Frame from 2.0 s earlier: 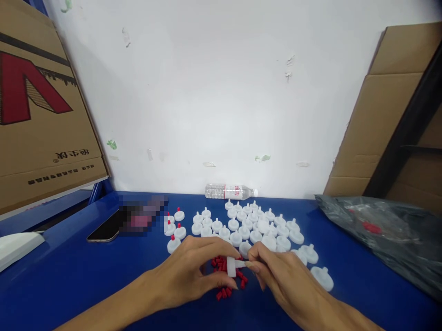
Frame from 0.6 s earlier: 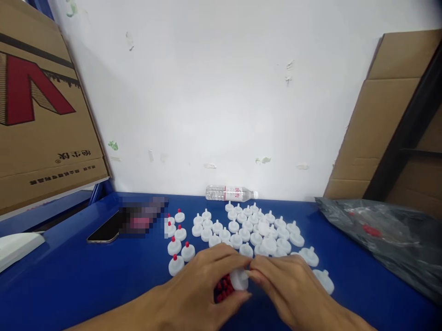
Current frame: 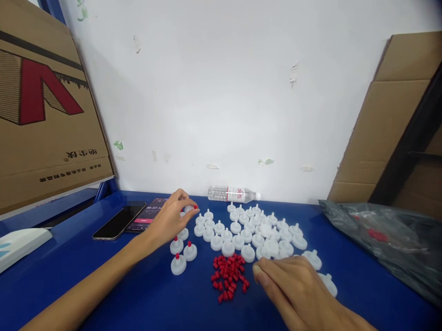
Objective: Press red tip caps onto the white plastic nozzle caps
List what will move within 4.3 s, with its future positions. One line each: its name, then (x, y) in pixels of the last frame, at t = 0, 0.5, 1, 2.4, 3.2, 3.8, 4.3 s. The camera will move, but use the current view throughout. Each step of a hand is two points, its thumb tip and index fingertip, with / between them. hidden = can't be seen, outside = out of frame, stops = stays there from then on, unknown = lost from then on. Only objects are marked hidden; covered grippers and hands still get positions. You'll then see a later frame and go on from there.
white nozzle cap: (188, 211) (189, 222) stops
white nozzle cap: (199, 230) (199, 230) (201, 224) (252, 260) (252, 258) (249, 265) (250, 265)
red tip cap: (195, 208) hidden hidden (189, 216) stops
left hand: (199, 207)/(198, 210) (194, 214)/(194, 218) (202, 216)/(200, 221) (212, 262)/(218, 262) (218, 249)/(228, 250) (234, 263)/(240, 260) (234, 261)/(241, 261)
right hand: (260, 271)/(270, 297) (260, 273)/(272, 302) (259, 271)/(270, 297) (253, 266)/(247, 255) (253, 265)/(246, 258) (254, 274)/(250, 270) (256, 275)/(252, 274)

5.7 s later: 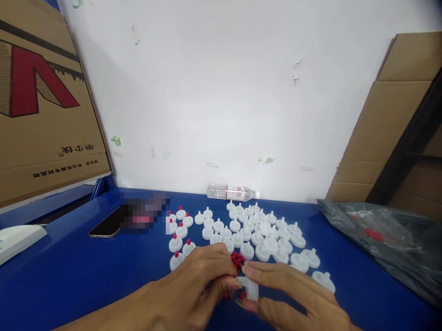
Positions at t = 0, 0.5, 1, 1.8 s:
white nozzle cap: (250, 289) (205, 201) (190, 209) hidden
left hand: (236, 278)/(232, 299) (197, 203)/(197, 208) (183, 203)/(191, 206) (198, 210)/(204, 211)
right hand: (256, 300)/(246, 301) (255, 260)/(245, 250) (254, 255)/(246, 254) (251, 262)/(241, 255)

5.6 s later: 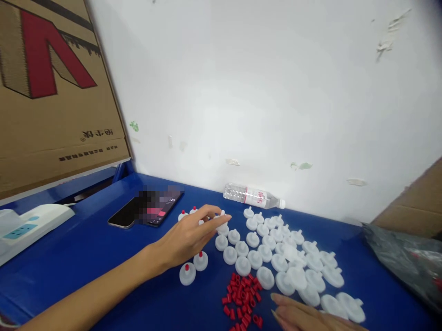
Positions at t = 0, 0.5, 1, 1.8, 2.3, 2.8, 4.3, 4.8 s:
white nozzle cap: (218, 219) (217, 222) (225, 233) (252, 291) (242, 286) (210, 223) (221, 241) (221, 241)
left hand: (213, 227)/(232, 219) (217, 235)/(234, 225) (219, 232)/(242, 225) (237, 284)/(249, 249) (234, 280)/(246, 264) (217, 215)/(219, 212) (221, 231)/(230, 215) (221, 232)/(230, 216)

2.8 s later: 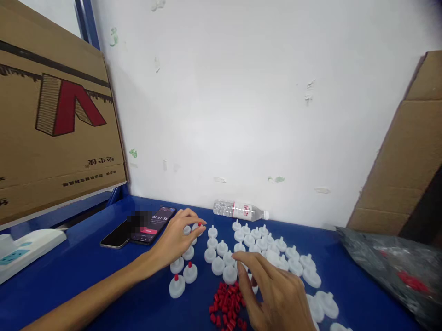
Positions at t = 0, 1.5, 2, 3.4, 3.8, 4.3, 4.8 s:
white nozzle cap: (195, 230) (205, 245) stops
white nozzle cap: (213, 233) (213, 233) (213, 233) (229, 270) (238, 258) (234, 262) (234, 264)
red tip cap: (200, 224) hidden hidden (203, 238) stops
left hand: (204, 226)/(207, 224) (207, 241)/(217, 226) (208, 242)/(217, 228) (214, 272)/(230, 275) (207, 302)/(229, 310) (205, 324)/(217, 322) (214, 323)/(219, 321)
right hand: (245, 267)/(234, 257) (247, 265)/(235, 260) (245, 267)/(232, 262) (227, 277)/(226, 256) (239, 262)/(239, 250) (237, 268)/(232, 257) (235, 270)/(230, 259)

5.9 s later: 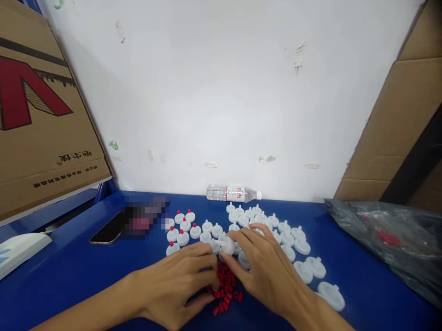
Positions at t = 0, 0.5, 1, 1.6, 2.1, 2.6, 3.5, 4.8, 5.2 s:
white nozzle cap: (227, 246) (226, 248) (224, 251) (225, 255) (223, 268) (221, 273) (198, 213) hidden hidden
red tip cap: hidden (206, 249) (209, 253) (212, 253) (211, 260) (209, 264) (192, 212) hidden hidden
left hand: (210, 297)/(214, 298) (201, 251)/(205, 251) (203, 255)/(209, 255) (207, 254)/(215, 256) (210, 259)/(210, 272) (209, 263)/(209, 277) (193, 212)/(195, 213) (205, 235)/(212, 232) (208, 233)/(208, 238)
right hand: (227, 250)/(223, 241) (227, 253)/(223, 242) (225, 258)/(220, 245) (226, 261)/(226, 258) (218, 272)/(223, 274) (222, 271)/(221, 275) (235, 242)/(228, 247) (237, 242)/(234, 255) (226, 251)/(224, 222)

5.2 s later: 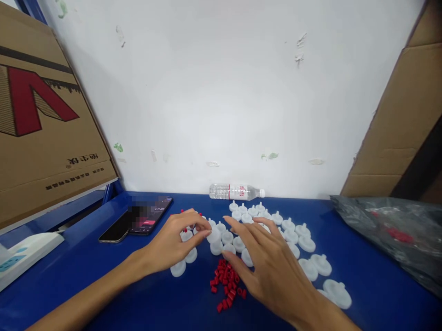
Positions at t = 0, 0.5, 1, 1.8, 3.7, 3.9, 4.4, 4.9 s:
white nozzle cap: (213, 234) (244, 230) (238, 238) (236, 239) (233, 242) (238, 239) (233, 241) (230, 244)
left hand: (210, 231)/(210, 236) (219, 274)/(236, 272) (241, 321)/(250, 295) (244, 322)/(261, 321) outside (223, 283)/(238, 277) (210, 243)/(221, 237) (215, 239)/(220, 241)
right hand: (228, 248)/(225, 220) (240, 232)/(237, 218) (235, 239)/(231, 224) (234, 242)/(230, 225) (231, 247)/(226, 233) (237, 240)/(229, 224) (236, 242)/(227, 230) (230, 247)/(223, 232)

